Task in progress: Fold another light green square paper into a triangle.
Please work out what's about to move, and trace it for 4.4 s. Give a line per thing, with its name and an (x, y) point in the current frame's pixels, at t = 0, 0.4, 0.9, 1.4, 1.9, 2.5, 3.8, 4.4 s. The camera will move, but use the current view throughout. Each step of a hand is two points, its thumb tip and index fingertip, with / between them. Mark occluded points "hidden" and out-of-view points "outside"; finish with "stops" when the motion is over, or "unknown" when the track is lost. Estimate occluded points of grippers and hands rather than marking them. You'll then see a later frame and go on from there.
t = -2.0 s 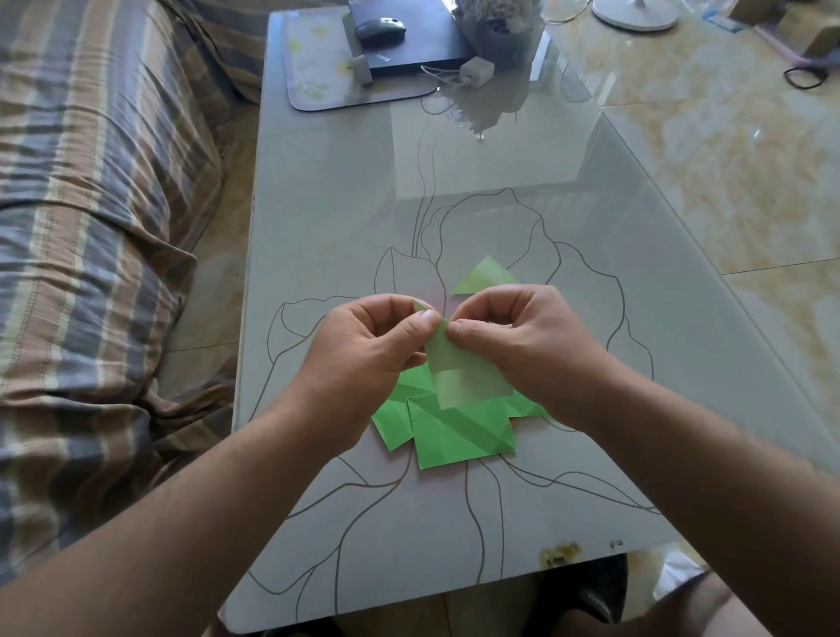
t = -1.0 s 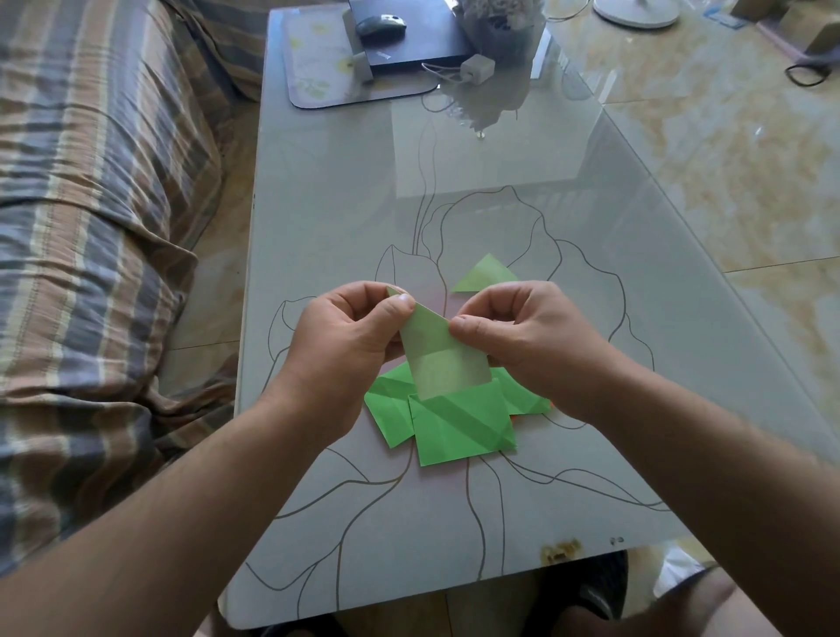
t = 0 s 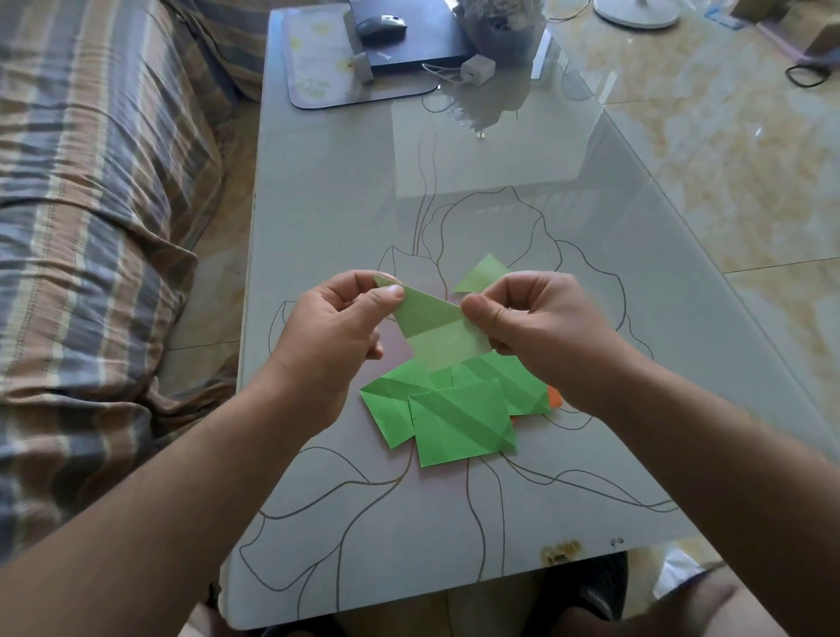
light green folding paper: (437, 327) (453, 371) (458, 333) (450, 311) (458, 279) (452, 279) (450, 308) (452, 327)
left hand: (395, 294)/(396, 293) (388, 314)/(410, 332) (403, 306)/(426, 278) (420, 324)/(426, 294) (430, 322)/(424, 300) (425, 307)/(421, 300) (425, 307)/(421, 290) (428, 311)/(425, 301)
right hand: (462, 298)/(475, 327) (446, 349)/(464, 342) (455, 321)/(459, 311) (491, 331)/(451, 299) (464, 308)/(460, 298) (467, 295)/(477, 301) (461, 307)/(463, 304) (465, 309)/(463, 304)

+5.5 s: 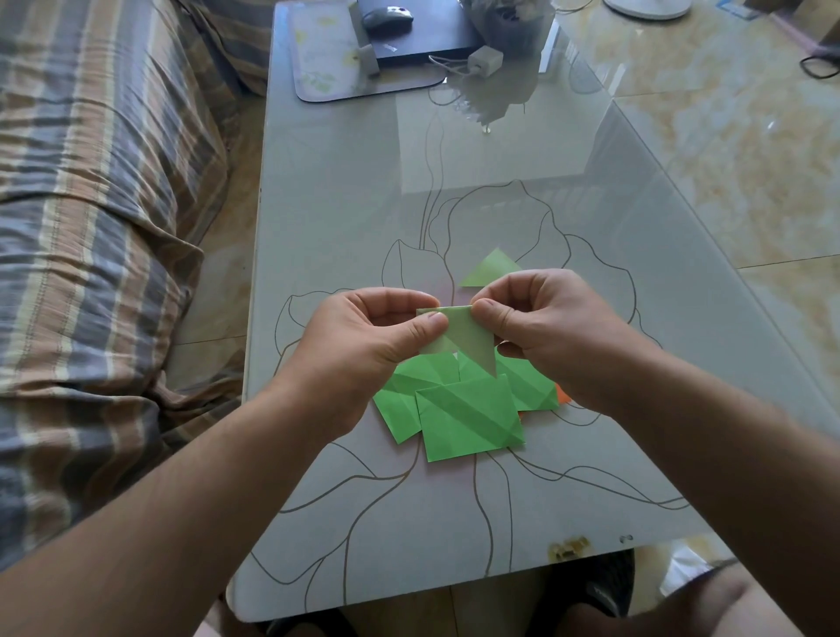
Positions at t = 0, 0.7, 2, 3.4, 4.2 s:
light green folding paper: (462, 332) (463, 334) (455, 335) (463, 325) (466, 354)
left hand: (441, 325)/(437, 310) (445, 318)/(447, 318) (439, 310)/(438, 321) (425, 305)/(424, 312) (447, 323)/(446, 332)
right hand: (473, 306)/(471, 316) (470, 306)/(467, 315) (464, 301)/(474, 320) (479, 293)/(483, 308) (462, 331)/(463, 307)

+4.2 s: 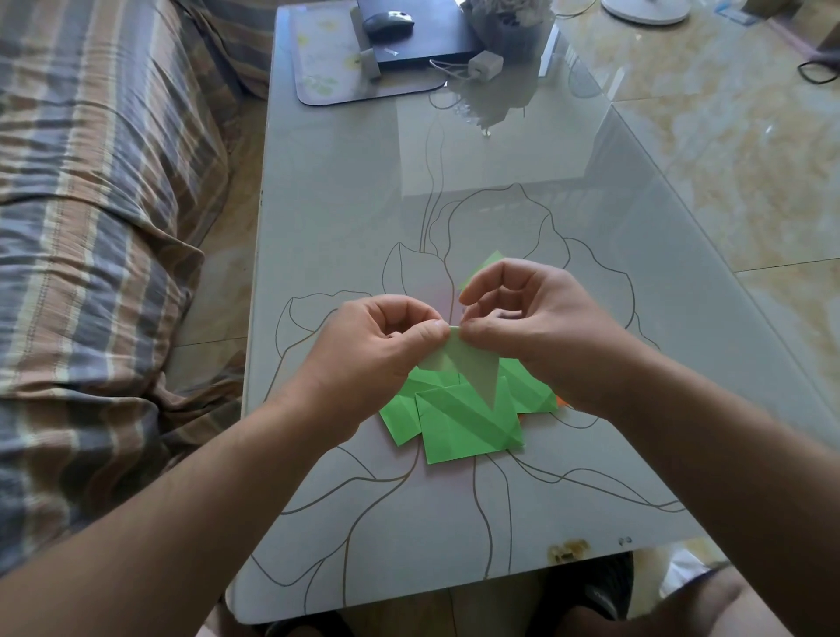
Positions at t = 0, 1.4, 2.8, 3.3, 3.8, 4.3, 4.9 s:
light green folding paper: (466, 357) (453, 346) (459, 336) (455, 335) (458, 333) (452, 330) (456, 305)
left hand: (447, 326)/(446, 335) (437, 314)/(441, 325) (427, 314)/(437, 316) (424, 313)/(423, 320) (424, 310)/(426, 318) (406, 303)/(417, 313) (439, 317)/(427, 313)
right hand: (462, 334)/(463, 310) (454, 318)/(457, 332) (478, 314)/(487, 323) (474, 310)/(480, 318) (482, 309)/(488, 316) (473, 302)/(475, 314) (473, 286)/(480, 300)

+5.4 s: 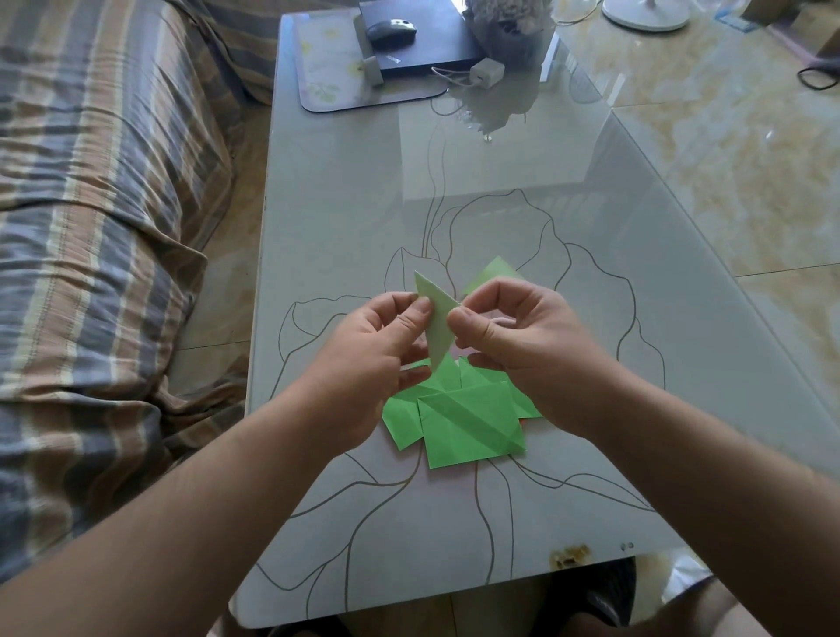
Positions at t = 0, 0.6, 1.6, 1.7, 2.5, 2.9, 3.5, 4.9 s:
light green folding paper: (440, 320) (464, 364) (446, 336) (448, 336) (445, 335) (446, 332) (434, 326) (452, 271)
left hand: (432, 304)/(440, 309) (442, 340)/(453, 334) (439, 343)/(439, 313) (438, 350)/(442, 312) (442, 323)/(432, 307) (436, 331)/(424, 290) (420, 322)/(426, 288) (437, 322)/(428, 299)
right hand: (451, 315)/(461, 326) (473, 327)/(461, 318) (457, 336)/(456, 327) (459, 335)/(458, 319) (457, 304)/(446, 324) (470, 304)/(481, 298) (461, 344)/(443, 333) (462, 319)/(472, 299)

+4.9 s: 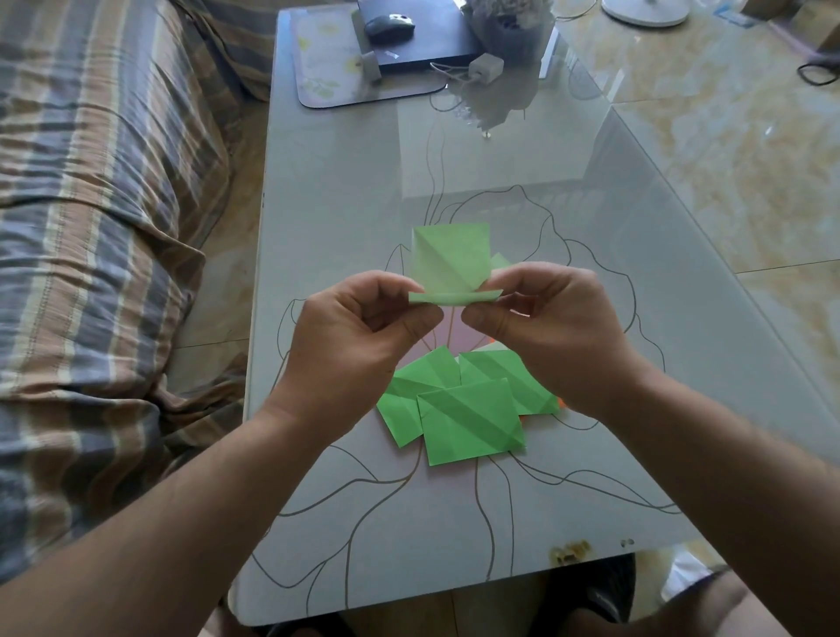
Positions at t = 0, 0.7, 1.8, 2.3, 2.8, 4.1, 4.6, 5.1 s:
light green folding paper: (451, 267) (449, 272) (461, 298) (456, 289) (443, 287) (429, 289) (438, 282) (451, 275)
left hand: (436, 318)/(427, 295) (430, 305)/(407, 286) (442, 338)/(434, 321) (438, 332)/(428, 311) (427, 329)/(417, 312) (449, 330)/(436, 303) (437, 318)/(412, 285) (426, 308)/(397, 281)
right hand: (462, 315)/(472, 295) (466, 301)/(494, 280) (442, 336)/(451, 289) (452, 330)/(461, 274) (457, 327)/(470, 272) (450, 332)/(464, 282) (459, 328)/(474, 275) (472, 323)/(485, 267)

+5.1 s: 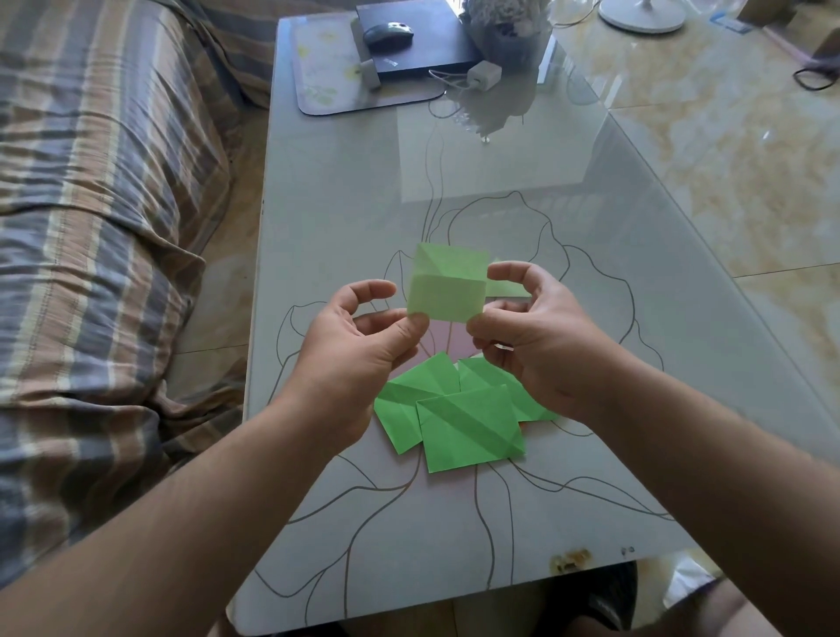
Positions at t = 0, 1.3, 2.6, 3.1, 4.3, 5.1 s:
light green folding paper: (449, 282) (462, 336) (473, 341) (473, 345) (470, 353) (467, 358)
left hand: (425, 315)/(396, 288) (433, 347)/(425, 269) (440, 339)/(448, 319) (442, 342)/(444, 308) (431, 333)/(429, 323) (438, 331)/(438, 325)
right hand: (471, 329)/(483, 274) (467, 326)/(471, 287) (441, 358)/(453, 332) (462, 316)/(460, 326) (455, 329)/(452, 308) (450, 327)/(456, 322)

